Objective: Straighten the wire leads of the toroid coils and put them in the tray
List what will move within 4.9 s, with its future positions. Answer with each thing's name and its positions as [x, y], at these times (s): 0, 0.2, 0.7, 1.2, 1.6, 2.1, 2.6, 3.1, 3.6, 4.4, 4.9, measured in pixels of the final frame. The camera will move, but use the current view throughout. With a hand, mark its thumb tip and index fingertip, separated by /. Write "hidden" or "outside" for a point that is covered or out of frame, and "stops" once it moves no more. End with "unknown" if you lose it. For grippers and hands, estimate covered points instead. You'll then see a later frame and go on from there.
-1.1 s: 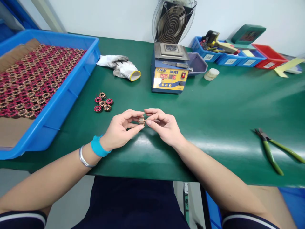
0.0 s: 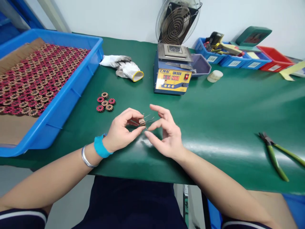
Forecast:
copper-wound toroid coil: [142, 122] [143, 124] [144, 124] [143, 123] [142, 125] [142, 128] [137, 132] [135, 131] [132, 130] [132, 126] [132, 127]
left hand: [145, 127]/[145, 120] [145, 128]/[146, 122] [146, 130]/[147, 122] [147, 130]/[146, 120] [147, 129]/[146, 123] [145, 132]/[145, 130] [141, 138]/[144, 136] [145, 135]/[143, 138] [143, 133]/[140, 137] [143, 124]/[141, 128] [142, 126]/[141, 130]
right hand: [145, 132]/[148, 130] [147, 123]/[147, 123] [149, 122]/[150, 123] [152, 126]/[144, 124] [150, 126]/[144, 127] [149, 128]/[144, 130] [149, 134]/[144, 134] [147, 135]/[146, 137] [146, 131]/[146, 134] [146, 127]/[139, 126] [148, 127]/[139, 126]

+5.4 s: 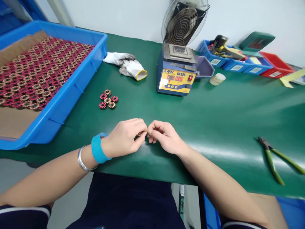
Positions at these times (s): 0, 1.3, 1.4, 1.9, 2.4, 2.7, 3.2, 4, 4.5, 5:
copper-wound toroid coil: [139, 134] [135, 130] [135, 132] [133, 129] [133, 129] [137, 134] [134, 130] [137, 133] [138, 137] [133, 124]
left hand: [145, 133]/[143, 138] [143, 133]/[141, 137] [143, 132]/[141, 138] [143, 131]/[141, 135] [142, 131]/[140, 136] [143, 132]/[142, 138] [143, 131]/[142, 136] [144, 131]/[142, 138] [143, 133]/[142, 140] [145, 128]/[143, 132]
right hand: [148, 130]/[150, 136] [149, 134]/[147, 136] [148, 133]/[148, 137] [150, 133]/[146, 132] [147, 133]/[148, 133] [147, 130]/[149, 137] [148, 132]/[147, 136] [146, 129]/[149, 137] [147, 130]/[150, 138] [160, 117]/[161, 125]

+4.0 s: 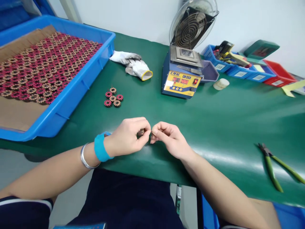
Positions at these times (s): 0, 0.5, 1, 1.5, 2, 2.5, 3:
copper-wound toroid coil: [141, 132] [142, 136] [138, 123] [145, 125] [150, 120] [148, 122] [149, 117]
left hand: [148, 131]/[146, 137] [148, 133]/[146, 139] [149, 127]/[147, 131] [149, 127]/[154, 121] [153, 122]/[155, 112] [153, 126]/[152, 111] [153, 120]/[149, 110]
right hand: [151, 128]/[152, 136] [152, 130]/[154, 138] [165, 117]/[165, 125] [153, 126]/[155, 132] [160, 117]/[159, 125] [164, 115]/[161, 124] [162, 118]/[162, 120]

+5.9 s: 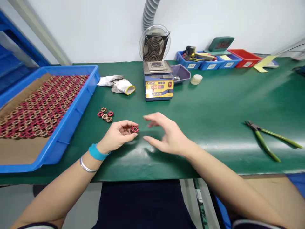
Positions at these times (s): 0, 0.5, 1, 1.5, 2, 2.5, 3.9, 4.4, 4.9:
red-wound toroid coil: [134, 130] [137, 132] [138, 135] [139, 133] [136, 129] [138, 132] [138, 132] [140, 134] [138, 130]
left hand: [140, 136]/[138, 127] [140, 137]/[140, 130] [141, 140]/[139, 133] [141, 140]/[142, 131] [141, 134]/[136, 128] [141, 136]/[139, 131] [139, 136]/[140, 129] [139, 135]/[140, 134] [139, 133]/[139, 124]
right hand: [145, 137]/[142, 120] [139, 135]/[140, 134] [145, 124]/[151, 127] [141, 136]/[142, 137] [140, 141]/[142, 142] [139, 131]/[142, 134] [146, 127]/[148, 129] [142, 135]/[146, 137] [140, 131]/[142, 132]

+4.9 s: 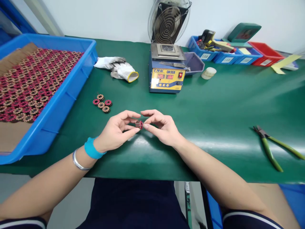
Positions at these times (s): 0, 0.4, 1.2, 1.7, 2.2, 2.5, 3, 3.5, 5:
left hand: [141, 129]/[141, 118] [141, 130]/[143, 121] [142, 130]/[142, 122] [142, 130]/[142, 123] [142, 130]/[143, 123] [142, 130]/[143, 123] [141, 131]/[142, 124] [140, 131]/[142, 125] [142, 130]/[143, 121]

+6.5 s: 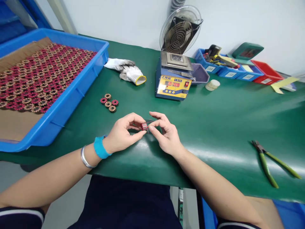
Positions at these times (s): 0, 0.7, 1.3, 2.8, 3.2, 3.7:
red-wound toroid coil: [144, 127] [145, 131] [143, 127] [139, 134] [137, 133] [135, 131]
left hand: [146, 131]/[145, 126] [145, 135]/[148, 133] [146, 132]/[144, 125] [143, 140]/[146, 138] [148, 137]/[145, 139] [144, 134]/[141, 137]
right hand: [149, 126]/[148, 130] [149, 127]/[149, 130] [153, 127]/[149, 128] [150, 137]/[145, 138] [150, 136]/[148, 139] [153, 130]/[151, 133]

